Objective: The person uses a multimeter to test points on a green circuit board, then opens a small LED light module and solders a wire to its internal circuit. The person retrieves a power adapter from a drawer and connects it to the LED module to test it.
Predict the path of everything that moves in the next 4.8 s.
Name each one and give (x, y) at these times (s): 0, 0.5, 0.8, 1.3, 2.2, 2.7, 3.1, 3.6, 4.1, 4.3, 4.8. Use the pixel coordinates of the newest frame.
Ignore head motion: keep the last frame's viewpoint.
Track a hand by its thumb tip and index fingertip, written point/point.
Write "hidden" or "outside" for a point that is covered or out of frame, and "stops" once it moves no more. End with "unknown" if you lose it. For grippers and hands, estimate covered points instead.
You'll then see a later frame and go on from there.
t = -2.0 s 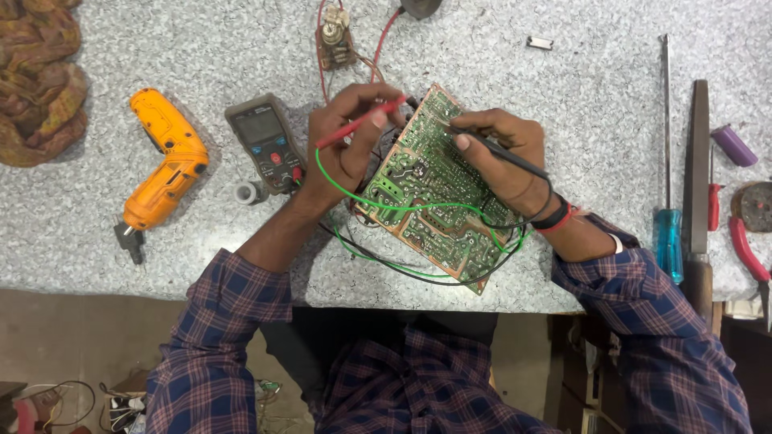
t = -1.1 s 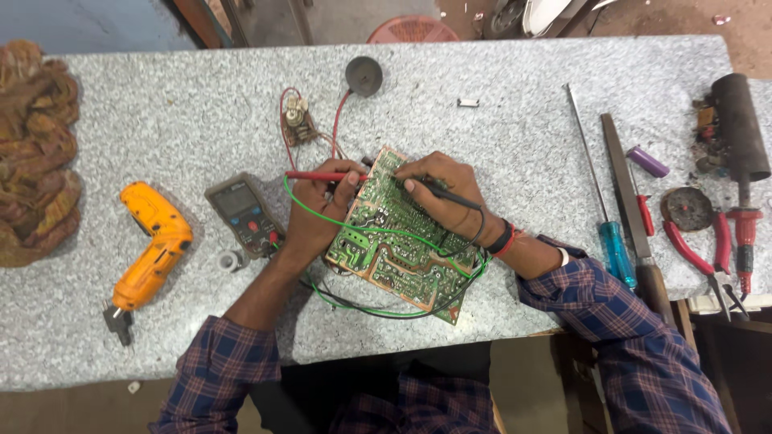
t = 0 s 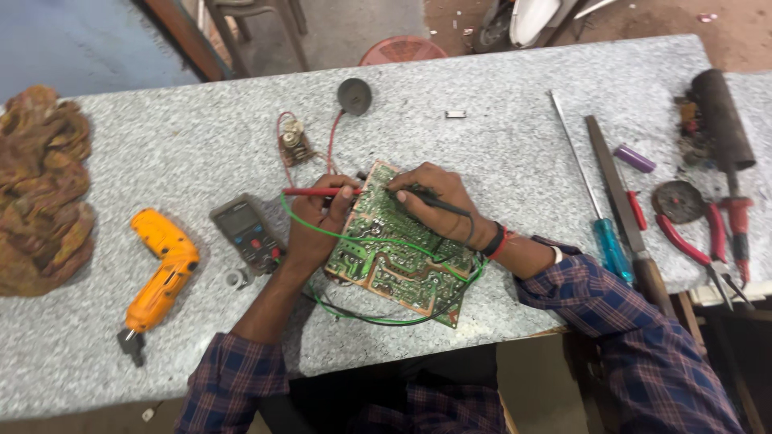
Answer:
red multimeter probe: (321, 192) (366, 57) (381, 19) (390, 19) (403, 33) (415, 32) (420, 29) (427, 30) (436, 34) (441, 34) (459, 30)
black multimeter probe: (434, 201) (469, 67) (478, 31) (480, 29) (492, 47) (505, 45) (510, 41) (516, 42) (523, 46) (529, 45) (546, 40)
left hand: (350, 189)/(354, 187) (392, 54)/(394, 57) (405, 16)/(407, 21) (413, 17)/(413, 21) (426, 32)/(426, 37) (440, 29)/(440, 33) (444, 27)/(444, 31) (451, 28)/(450, 31) (460, 31)/(459, 35) (466, 31)/(464, 36) (481, 29)/(479, 33)
right hand: (402, 195)/(395, 186) (441, 62)/(434, 57) (451, 26)/(443, 21) (455, 24)/(448, 19) (466, 42)/(460, 36) (480, 40)/(473, 35) (484, 36)/(476, 31) (489, 37)/(483, 32) (498, 40)/(491, 36) (504, 40)/(497, 37) (519, 35)/(512, 31)

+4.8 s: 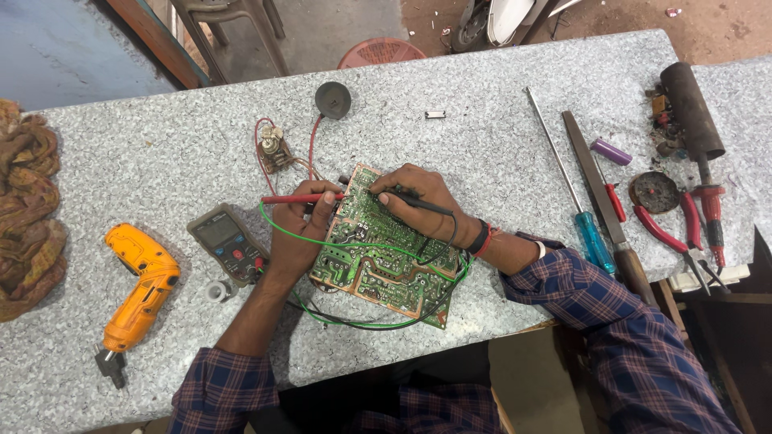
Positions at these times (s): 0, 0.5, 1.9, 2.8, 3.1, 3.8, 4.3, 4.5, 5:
red multimeter probe: (302, 198) (306, 189) (331, 179) (332, 203) (340, 191) (348, 161) (354, 148) (352, 148) (343, 163)
black multimeter probe: (417, 203) (430, 199) (456, 186) (453, 211) (458, 200) (468, 169) (473, 158) (470, 158) (461, 172)
left hand: (330, 196)/(334, 192) (337, 186)/(339, 183) (363, 174)/(365, 171) (361, 200)/(364, 198) (369, 190)/(371, 189) (378, 156)/(380, 157) (385, 143)/(386, 144) (382, 144)/(382, 146) (373, 160)/(375, 160)
right hand: (382, 200)/(374, 190) (393, 193)/(385, 189) (420, 182)/(410, 176) (414, 208)/(406, 202) (420, 199)/(412, 192) (428, 166)/(420, 161) (434, 154)/(425, 149) (431, 154)/(422, 150) (424, 168)/(415, 163)

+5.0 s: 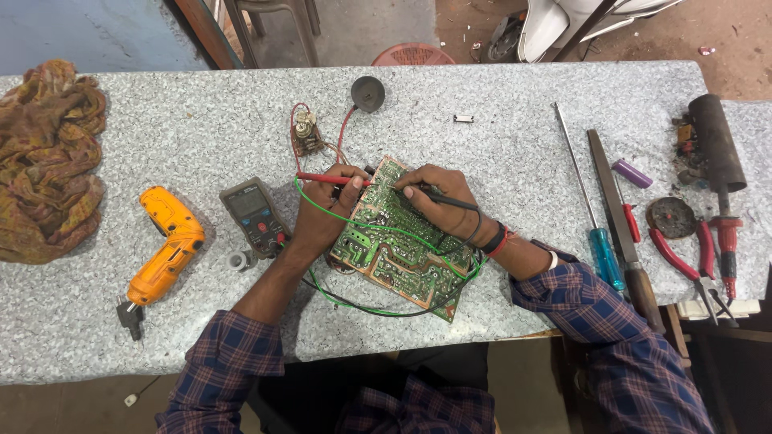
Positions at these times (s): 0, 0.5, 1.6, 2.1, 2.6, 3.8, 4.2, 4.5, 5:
red multimeter probe: (333, 180) (326, 165) (295, 154) (299, 152) (287, 140) (283, 105) (286, 99) (289, 94) (293, 90)
black multimeter probe: (443, 199) (442, 188) (416, 187) (417, 179) (413, 169) (410, 128) (413, 123) (424, 123) (428, 120)
left hand: (361, 180)/(364, 179) (357, 165)/(359, 165) (324, 153)/(330, 154) (326, 152)/(330, 152) (317, 139)/(324, 142) (317, 105)/(322, 109) (319, 98)/(324, 101) (323, 93)/(328, 97) (326, 89)/(330, 93)
right hand: (408, 192)/(401, 186) (407, 181)/(399, 173) (376, 179)/(367, 176) (379, 172)/(370, 169) (372, 158)/(365, 156) (372, 121)/(372, 107) (372, 120)/(370, 107) (381, 118)/(380, 110) (385, 117)/(384, 111)

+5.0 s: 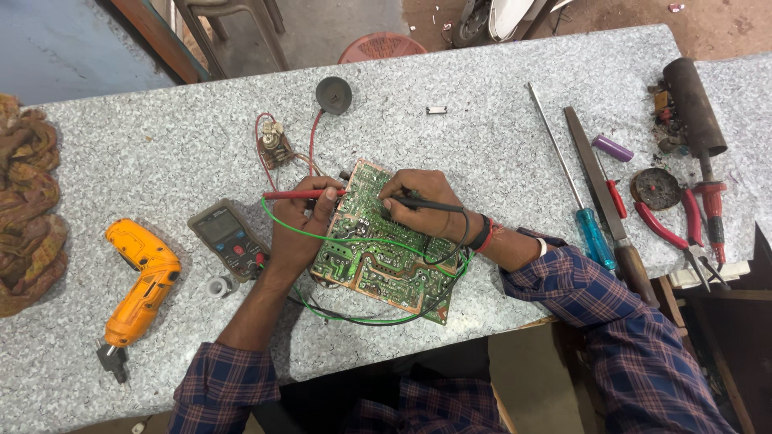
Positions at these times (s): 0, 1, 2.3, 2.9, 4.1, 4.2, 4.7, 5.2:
red multimeter probe: (304, 194) (305, 157) (295, 163) (288, 149) (290, 160) stops
black multimeter probe: (426, 204) (441, 173) (437, 179) (434, 167) (435, 178) stops
left hand: (333, 191)/(336, 188) (338, 152)/(340, 151) (328, 157)/(333, 156) (324, 145)/(327, 143) (324, 157)/(328, 156) (324, 157)/(327, 156) (323, 159)/(327, 159) (329, 157)/(334, 156)
right hand: (388, 205)/(386, 198) (403, 171)/(403, 166) (398, 177)/(393, 172) (396, 164)/(389, 160) (395, 176)/(390, 170) (394, 175)/(389, 170) (395, 178)/(388, 172) (401, 177)/(394, 172)

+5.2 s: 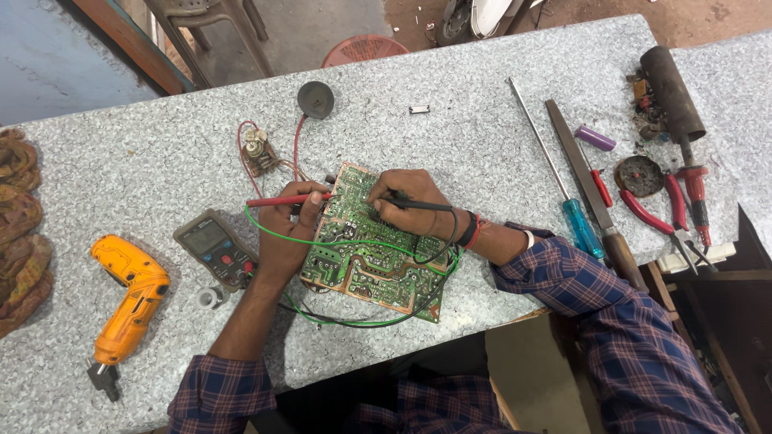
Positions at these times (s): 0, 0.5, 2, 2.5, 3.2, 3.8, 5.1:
red multimeter probe: (288, 200) (292, 199) (292, 200) (294, 200) (297, 201) (297, 206) (318, 188)
black multimeter probe: (415, 204) (418, 204) (419, 202) (420, 200) (422, 202) (421, 206) (455, 167)
left hand: (318, 195)/(322, 191) (321, 195)/(324, 192) (323, 196)/(325, 192) (324, 195)/(327, 192) (327, 197)/(329, 194) (328, 201)/(330, 197) (347, 182)/(349, 182)
right hand: (382, 205)/(376, 201) (384, 204)/(378, 200) (382, 203)/(379, 198) (382, 201)/(380, 196) (384, 203)/(382, 198) (385, 206)/(383, 201) (419, 170)/(409, 177)

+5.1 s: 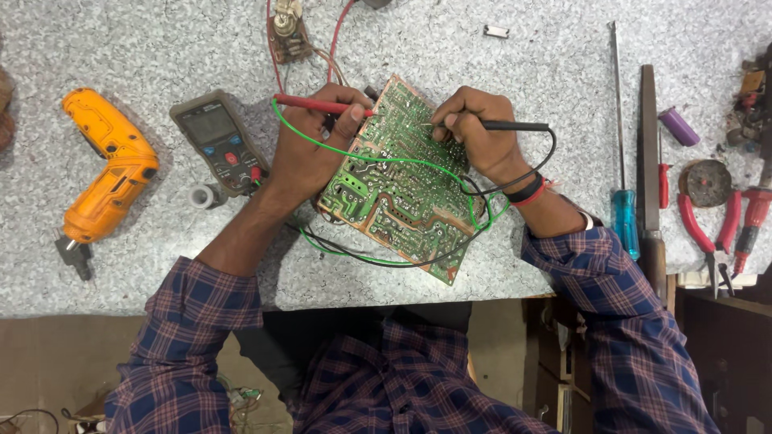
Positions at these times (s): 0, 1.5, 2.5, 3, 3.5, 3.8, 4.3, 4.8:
red multimeter probe: (322, 106) (286, 141) (283, 150) (283, 146) (281, 112) (275, 106) (270, 99) (284, 56)
black multimeter probe: (502, 125) (436, 152) (442, 151) (447, 152) (455, 124) (455, 119) (456, 115) (494, 79)
left hand: (364, 109)/(365, 109) (322, 145)/(327, 141) (320, 154)/(324, 149) (320, 151)/(325, 146) (324, 118)/(330, 112) (320, 110)/(327, 105) (317, 104)/(322, 101) (337, 63)/(339, 62)
right hand: (455, 116)/(440, 121) (397, 147)/(391, 134) (401, 145)/(395, 137) (405, 147)/(399, 138) (416, 120)/(408, 113) (415, 112)/(407, 108) (415, 108)/(409, 102) (456, 76)/(443, 65)

